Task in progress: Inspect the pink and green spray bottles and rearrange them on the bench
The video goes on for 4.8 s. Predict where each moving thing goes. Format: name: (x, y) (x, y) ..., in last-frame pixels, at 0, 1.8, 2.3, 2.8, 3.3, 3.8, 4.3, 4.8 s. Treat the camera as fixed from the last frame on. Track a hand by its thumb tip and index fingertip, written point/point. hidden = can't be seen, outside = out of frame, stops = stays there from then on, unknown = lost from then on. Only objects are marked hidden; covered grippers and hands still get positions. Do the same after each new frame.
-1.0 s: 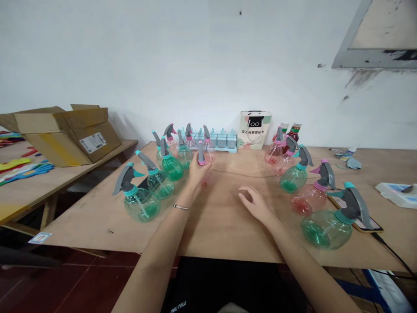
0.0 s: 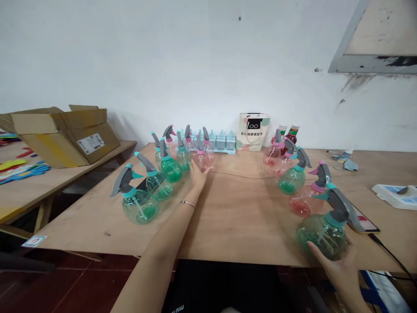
green spray bottle: hidden (229, 206) (230, 216) (229, 213) (228, 218) (226, 207) (195, 174) (189, 171)
left hand: (211, 167)/(192, 158) (224, 192)/(233, 181) (225, 201)/(240, 187) (224, 193)/(235, 187) (227, 194)/(238, 190) (218, 187)/(229, 180) (203, 166)/(196, 153) (199, 168)/(181, 156)

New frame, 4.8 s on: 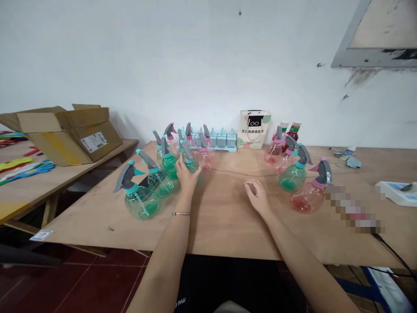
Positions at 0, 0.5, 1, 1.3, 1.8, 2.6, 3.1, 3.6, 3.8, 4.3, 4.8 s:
pink spray bottle: (310, 194) (313, 192) (272, 179) (231, 178) (225, 182) (225, 200) (223, 198) (223, 198) (223, 199) (224, 200) (210, 186)
green spray bottle: (294, 174) (294, 174) (294, 174) (294, 174) (294, 174) (294, 174) (293, 173) (262, 174) (250, 176) stops
left hand: (201, 166)/(183, 153) (203, 165)/(182, 156) (215, 175)/(203, 161) (237, 189)/(226, 158) (234, 186)/(226, 160) (222, 188)/(232, 177) (220, 179)/(228, 175) (217, 179)/(226, 174) (217, 182)/(229, 175) (218, 184)/(230, 174) (214, 176)/(210, 167)
right hand: (248, 185)/(245, 186) (303, 179)/(340, 179) (279, 169)/(282, 165) (230, 171)/(233, 167) (231, 174)/(230, 169) (235, 192)/(238, 182) (295, 168)/(325, 171) (255, 175)/(270, 165) (244, 180)/(257, 167) stops

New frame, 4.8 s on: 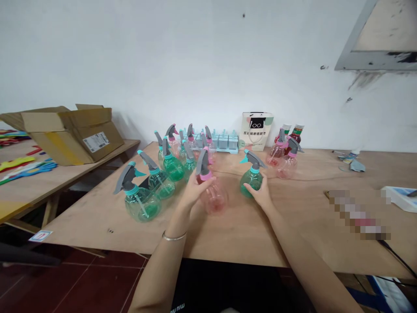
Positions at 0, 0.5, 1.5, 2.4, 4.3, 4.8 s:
pink spray bottle: (211, 189) (189, 185) stops
green spray bottle: (251, 179) (252, 178) (240, 183) (230, 198) (237, 227) (233, 225)
pink spray bottle: (288, 162) (288, 162) (288, 162) (282, 162) (251, 178) (251, 178)
left hand: (215, 178)/(211, 169) (196, 176)/(175, 162) (251, 188)/(224, 159) (226, 180)/(234, 166) (238, 199)/(249, 200) (230, 193)/(244, 194)
right hand: (244, 184)/(257, 172) (245, 183)/(257, 172) (232, 199)/(241, 176) (270, 168)/(289, 163) (245, 192)/(253, 175) (245, 191)/(253, 174)

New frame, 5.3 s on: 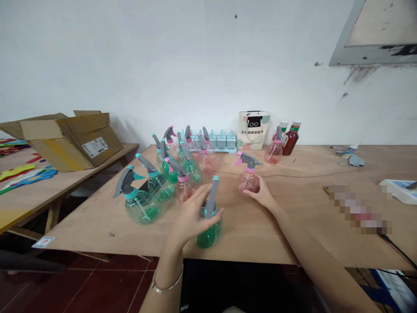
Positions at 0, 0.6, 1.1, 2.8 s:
green spray bottle: (209, 223) (180, 211) stops
pink spray bottle: (249, 178) (249, 178) (252, 177) (232, 206)
left hand: (222, 208)/(221, 187) (185, 193)/(162, 182) (263, 184)/(238, 157) (227, 175)/(236, 175)

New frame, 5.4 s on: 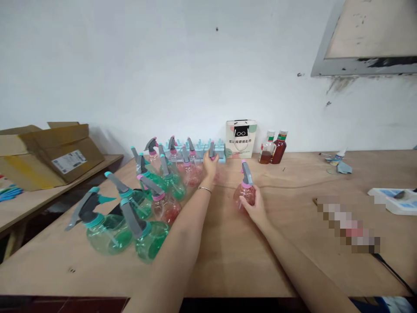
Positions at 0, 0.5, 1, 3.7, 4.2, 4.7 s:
pink spray bottle: (244, 194) (239, 193) (226, 197) (208, 255) (204, 250) (209, 197)
left hand: (218, 155)/(215, 151) (214, 154)/(208, 151) (242, 206)/(233, 169) (209, 207)/(226, 204) (217, 199)/(222, 197) (229, 202)/(210, 178)
right hand: (240, 197)/(248, 185) (235, 201)/(244, 186) (225, 214)/(234, 188) (235, 200)/(234, 201) (237, 205)/(233, 199) unknown

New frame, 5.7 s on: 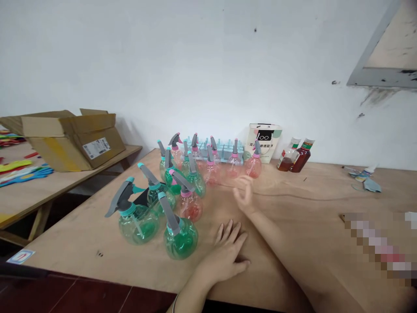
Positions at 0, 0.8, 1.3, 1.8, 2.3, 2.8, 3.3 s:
green spray bottle: (179, 235) (229, 221) (257, 213) (262, 224) (270, 232) (271, 227) (273, 200)
left hand: (250, 266)/(247, 233) (254, 270)/(254, 236) (240, 221)/(243, 205) (239, 222)/(243, 206) stops

